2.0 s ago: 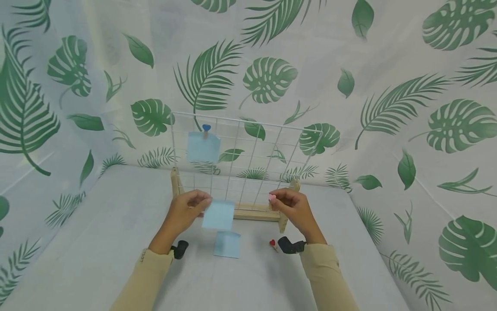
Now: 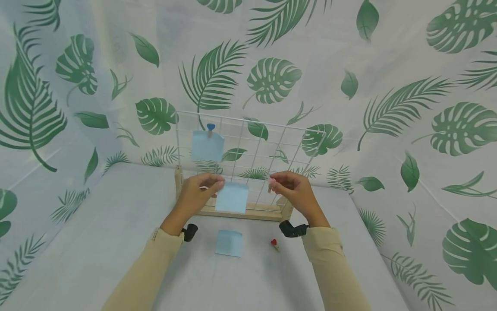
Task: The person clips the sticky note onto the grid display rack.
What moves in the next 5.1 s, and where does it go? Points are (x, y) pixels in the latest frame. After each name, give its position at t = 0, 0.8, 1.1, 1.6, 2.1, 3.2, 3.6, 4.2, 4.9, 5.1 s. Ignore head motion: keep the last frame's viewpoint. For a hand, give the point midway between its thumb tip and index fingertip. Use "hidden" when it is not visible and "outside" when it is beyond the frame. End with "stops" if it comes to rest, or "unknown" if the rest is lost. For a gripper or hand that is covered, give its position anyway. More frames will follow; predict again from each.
light blue sticky note: (232, 197) (234, 186) (235, 183) (236, 176) (241, 173) (246, 162) (247, 160) (248, 155) stops
pink heart clothespin: (271, 184) (271, 176) (270, 173) (270, 170) (267, 168) (267, 159) (266, 158) (263, 151) (260, 143) (260, 139)
left hand: (232, 182) (234, 171) (235, 167) (235, 162) (239, 158) (244, 148) (244, 147) (246, 142) stops
right hand: (279, 182) (278, 173) (278, 170) (277, 167) (275, 166) (275, 157) (274, 155) (273, 148) (270, 141) (271, 138)

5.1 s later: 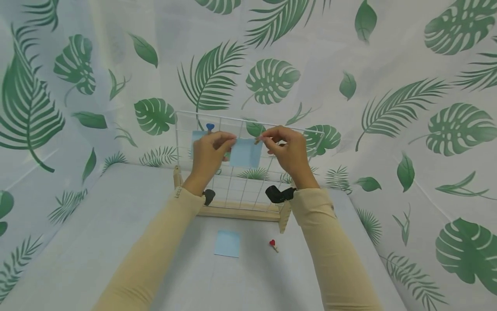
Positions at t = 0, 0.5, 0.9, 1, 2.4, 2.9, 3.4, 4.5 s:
left hand: (244, 139) (245, 138) (244, 139) (244, 139) (241, 159) (240, 168) (240, 174) (238, 187)
right hand: (270, 138) (263, 136) (262, 133) (263, 134) (275, 154) (274, 164) (277, 173) (278, 188)

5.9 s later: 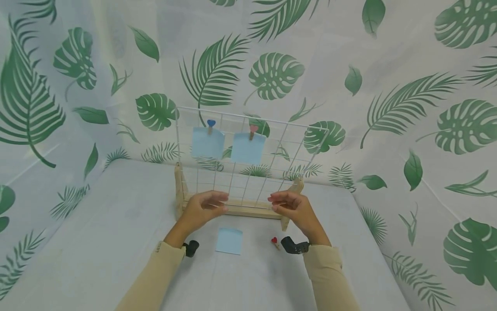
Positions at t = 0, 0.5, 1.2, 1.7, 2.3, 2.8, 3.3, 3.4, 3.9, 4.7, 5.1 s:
left hand: (236, 202) (235, 207) (235, 213) (235, 217) (235, 220) (233, 223) (232, 224) (232, 224) (231, 228) (229, 230) (228, 231)
right hand: (279, 202) (280, 206) (282, 214) (285, 218) (285, 224) (284, 228) (283, 233) (283, 233) (282, 237) stops

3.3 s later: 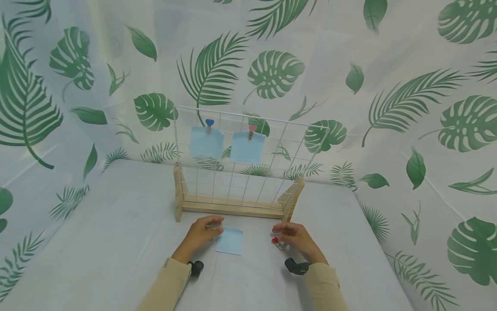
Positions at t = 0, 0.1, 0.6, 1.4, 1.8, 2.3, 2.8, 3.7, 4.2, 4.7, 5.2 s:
light blue sticky note: (230, 241) (230, 241) (230, 241) (229, 241) (230, 242) (231, 243) (232, 242) (238, 231) (239, 227) (243, 225) (246, 218)
red heart clothespin: (276, 243) (276, 243) (276, 243) (276, 242) (275, 241) (277, 240) (281, 236) (287, 224) (289, 223) (291, 221) (293, 214)
left hand: (232, 224) (232, 224) (231, 228) (229, 230) (228, 232) (229, 232) (231, 229) (237, 219) (240, 215) (243, 211) (246, 205)
right hand: (284, 233) (283, 234) (283, 237) (282, 240) (283, 241) (285, 239) (288, 234) (294, 222) (296, 221) (298, 219) (300, 213)

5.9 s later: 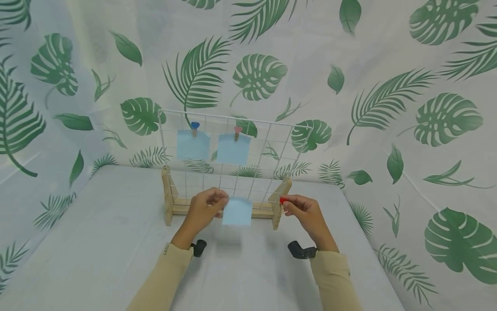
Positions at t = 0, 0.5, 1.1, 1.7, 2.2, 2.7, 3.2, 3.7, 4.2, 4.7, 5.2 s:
light blue sticky note: (238, 212) (241, 207) (244, 201) (250, 197) (252, 192) (255, 188) (258, 183) (261, 179) (262, 176) (264, 170) (266, 165)
red heart clothespin: (283, 203) (283, 199) (284, 194) (285, 187) (285, 183) (285, 177) (284, 170) (282, 168) (282, 166) (284, 161) (285, 157)
left hand: (237, 199) (240, 194) (243, 188) (249, 182) (251, 177) (256, 174) (257, 169) (259, 165) (262, 162) (263, 157) (265, 151)
right hand: (290, 201) (290, 197) (292, 191) (293, 185) (293, 181) (294, 175) (293, 168) (292, 165) (291, 164) (293, 159) (294, 152)

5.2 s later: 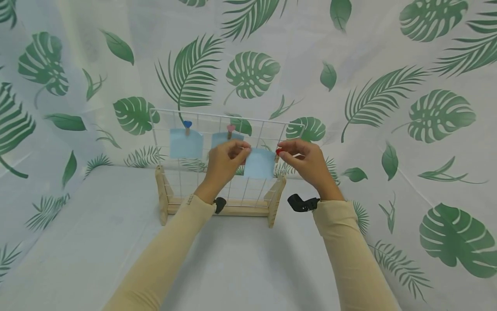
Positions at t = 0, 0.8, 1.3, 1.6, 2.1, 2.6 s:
light blue sticky note: (259, 163) (262, 158) (265, 155) (267, 154) (268, 153) (267, 149)
red heart clothespin: (278, 155) (280, 147) (279, 141) (280, 138) (275, 136) (272, 136)
left hand: (259, 149) (261, 144) (264, 143) stops
right hand: (287, 150) (290, 145) (290, 140) (292, 137) (287, 134) (283, 134)

